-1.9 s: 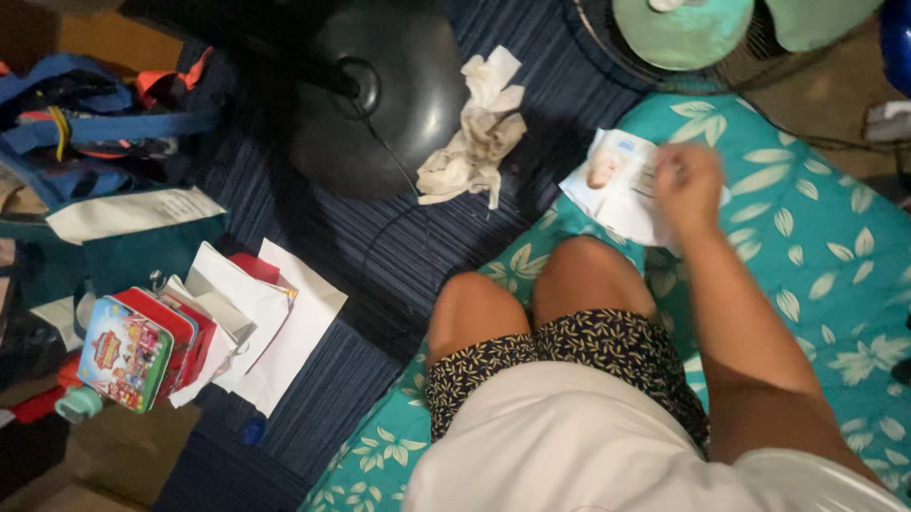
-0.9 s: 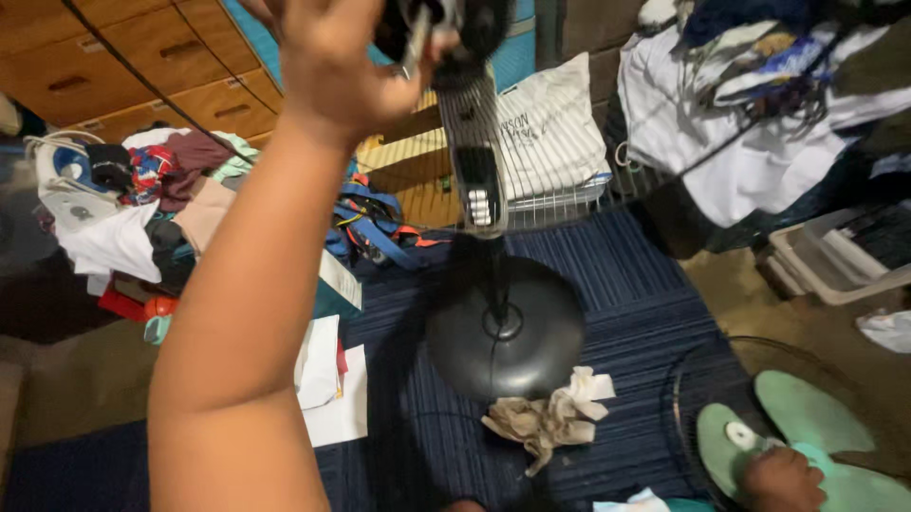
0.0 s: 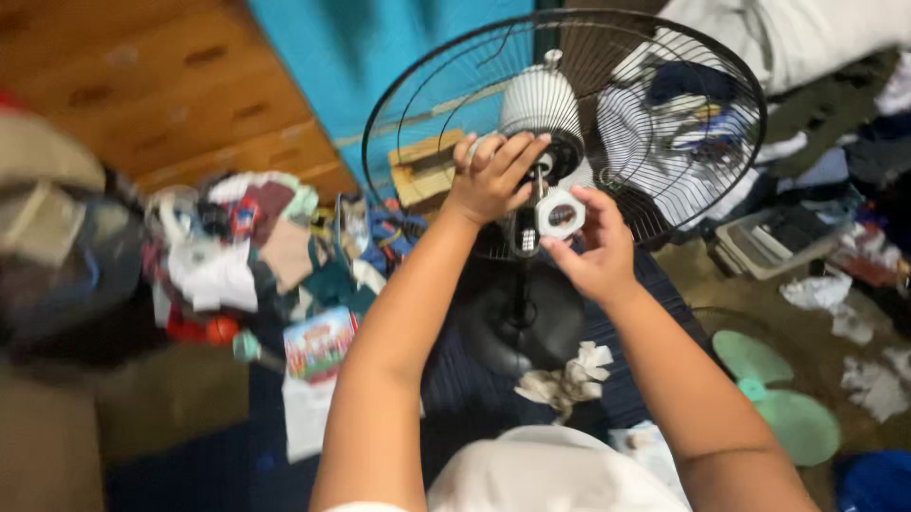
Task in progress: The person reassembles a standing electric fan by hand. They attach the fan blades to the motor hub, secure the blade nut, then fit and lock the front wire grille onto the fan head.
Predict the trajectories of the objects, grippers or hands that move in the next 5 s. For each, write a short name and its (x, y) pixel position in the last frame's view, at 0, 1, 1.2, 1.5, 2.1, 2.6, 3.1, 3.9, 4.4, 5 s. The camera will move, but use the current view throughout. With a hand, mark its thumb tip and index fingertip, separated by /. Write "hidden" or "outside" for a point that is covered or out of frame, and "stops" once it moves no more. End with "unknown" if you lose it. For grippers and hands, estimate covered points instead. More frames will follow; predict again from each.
white plastic grille lock nut: (561, 215) (531, 188) (527, 173) stops
left hand: (534, 186)/(541, 148) (523, 167)/(531, 136) (527, 169)/(531, 137) (524, 176)/(530, 139) (525, 176)/(529, 139) (528, 172)/(529, 139) (528, 174)/(529, 141) (521, 171)/(528, 140) stops
right hand: (547, 247)/(573, 198) (522, 208)/(543, 176) (528, 189)/(536, 160) (533, 188)/(535, 158) (518, 182)/(540, 154) (502, 182)/(542, 150) (507, 185)/(540, 145) (507, 185)/(541, 147) (523, 183)/(541, 154) (539, 187)/(531, 151)

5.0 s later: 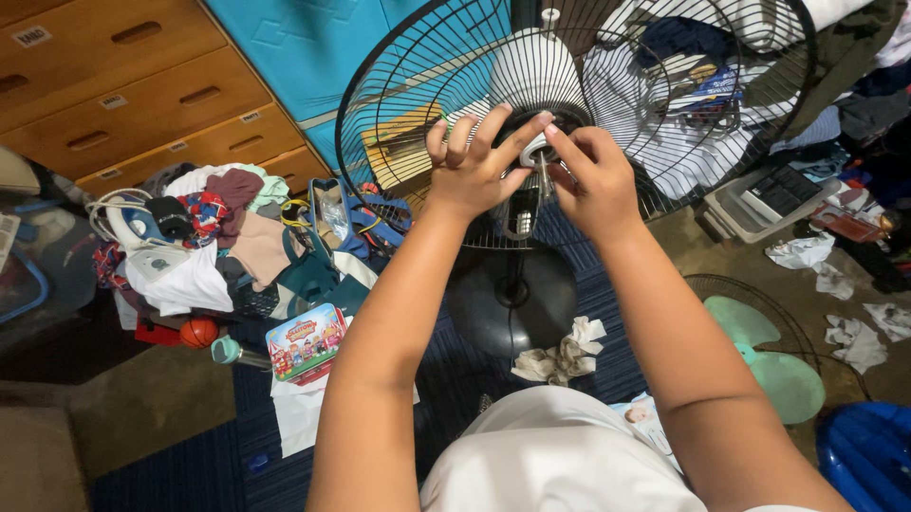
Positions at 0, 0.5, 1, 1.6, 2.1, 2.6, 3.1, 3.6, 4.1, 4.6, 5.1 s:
right hand: (553, 168)/(547, 129) (541, 173)/(552, 130) (536, 169)/(554, 133) (535, 170)/(557, 135) (549, 178)/(564, 137) (552, 165)/(547, 138) (552, 166)/(539, 147) (549, 168)/(533, 157) (553, 167)/(559, 156) (544, 166)/(558, 143) (532, 165)/(543, 142)

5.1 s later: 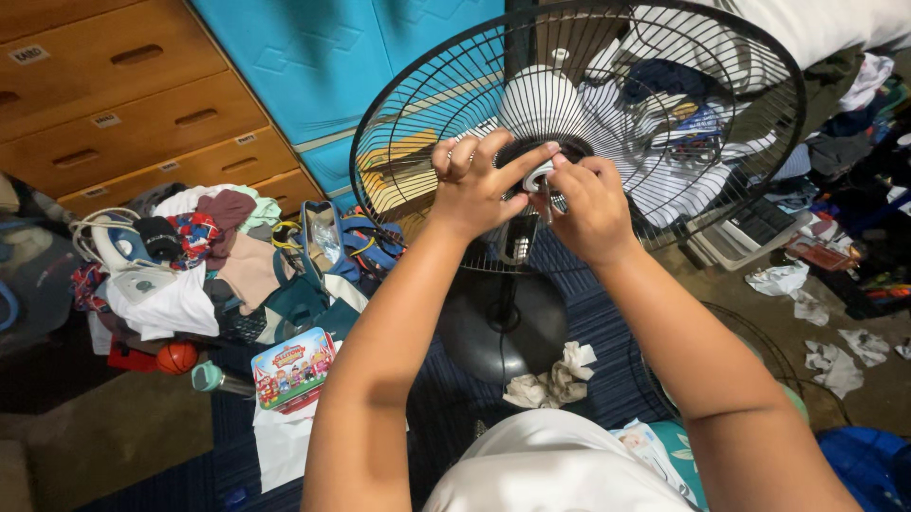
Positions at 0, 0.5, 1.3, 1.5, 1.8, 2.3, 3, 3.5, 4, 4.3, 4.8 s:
left hand: (533, 187)/(551, 154) (535, 190)/(552, 153) (534, 191)/(548, 152) (541, 193)/(548, 150) (530, 190)/(550, 153) (534, 196)/(550, 155) (529, 194)/(550, 158) (531, 194)/(554, 158) (514, 180)/(531, 156) (528, 200)/(531, 172) (523, 182)/(534, 164)
right hand: (537, 192)/(549, 171) (525, 195)/(552, 168) (535, 200)/(560, 164) (526, 201)/(568, 163) (544, 207)/(563, 174) (543, 200)/(568, 169) (555, 211)/(556, 175) (553, 204)/(564, 169) (532, 200)/(576, 179) (534, 201)/(571, 186) (576, 193)/(552, 161)

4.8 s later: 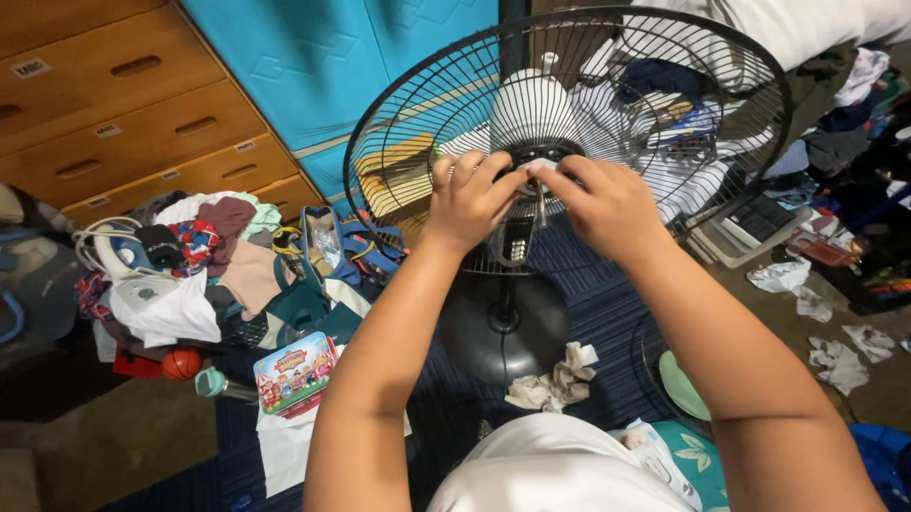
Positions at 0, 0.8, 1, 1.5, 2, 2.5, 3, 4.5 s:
white plastic grille lock nut: (538, 172) (544, 172) (539, 167) (543, 176) (548, 174) (544, 177) (552, 180) (554, 183)
black wire rear fan grille: (562, 142) (565, 146) (565, 146) (565, 146) (565, 146) (565, 146) (565, 146) (581, 153)
left hand: (517, 186)/(527, 168) (527, 189)/(539, 158) (519, 192)/(538, 167) (531, 208)/(529, 176) (529, 195)/(545, 173) (533, 202)/(534, 173) (528, 194)/(546, 169) (537, 201)/(544, 163)
right hand: (569, 196)/(544, 165) (558, 191)/(566, 174) (573, 187)/(549, 155) (552, 193)/(558, 165) (556, 194)/(562, 171) (563, 192)/(551, 167) (546, 203)/(562, 180) (568, 188)/(549, 171)

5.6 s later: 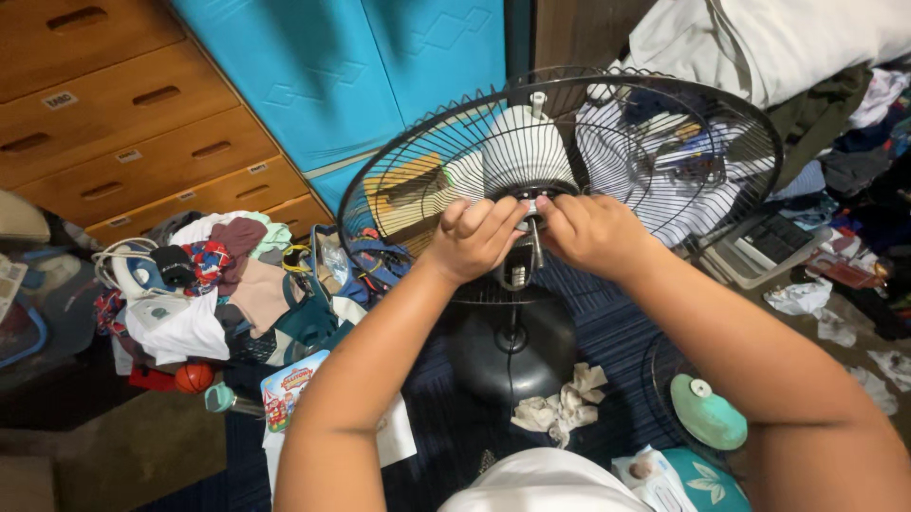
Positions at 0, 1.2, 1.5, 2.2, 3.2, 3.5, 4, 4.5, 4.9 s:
green three-blade fan propeller: (709, 412) (709, 412) (709, 412) (709, 412) outside outside hidden (794, 374) (659, 374)
black wire rear fan grille: (552, 182) (520, 187) (549, 198) stops
left hand: (519, 226)/(523, 202) (499, 252)/(488, 226) (530, 311)/(475, 283) (693, 444)/(690, 435) (653, 411)/(656, 404) (671, 386)/(675, 374) (734, 410)/(752, 379) (631, 375)/(605, 327) (554, 374)/(563, 371)
right hand: (547, 227)/(544, 198) (590, 371)/(586, 332) (654, 417)/(665, 395) (717, 440)/(733, 449) (790, 433)/(795, 443) (878, 470)/(890, 479) outside (727, 392)/(748, 361) (664, 351)/(656, 329)

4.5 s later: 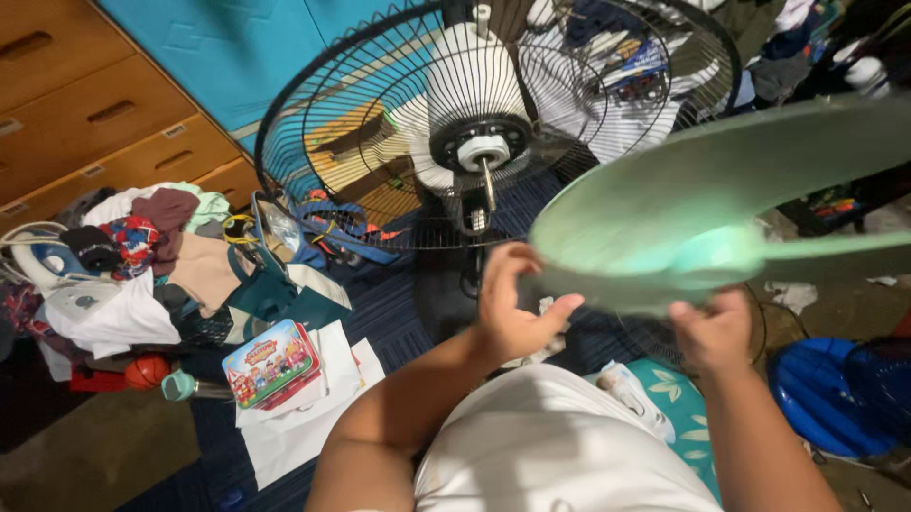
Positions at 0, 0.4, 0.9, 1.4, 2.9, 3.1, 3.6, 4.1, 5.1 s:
green three-blade fan propeller: (712, 256) (597, 298) (582, 319) (565, 297) (535, 278) (546, 301) (525, 283) (501, 254) (490, 227)
left hand: (579, 300)/(550, 257) (507, 311)/(514, 306) (487, 302)/(494, 301) (451, 231)/(457, 215) (475, 193)/(486, 199) (475, 205)/(484, 208) (471, 270)/(474, 258) (462, 301)/(469, 253) (444, 164)/(463, 151)
right hand: (672, 305)/(688, 274) (612, 274)/(603, 255) (591, 280)/(592, 267) (574, 287)/(573, 263) (562, 273)/(564, 253) (566, 272)/(566, 253) (567, 273)/(558, 244) (581, 257)/(539, 227) (511, 251)/(497, 218)

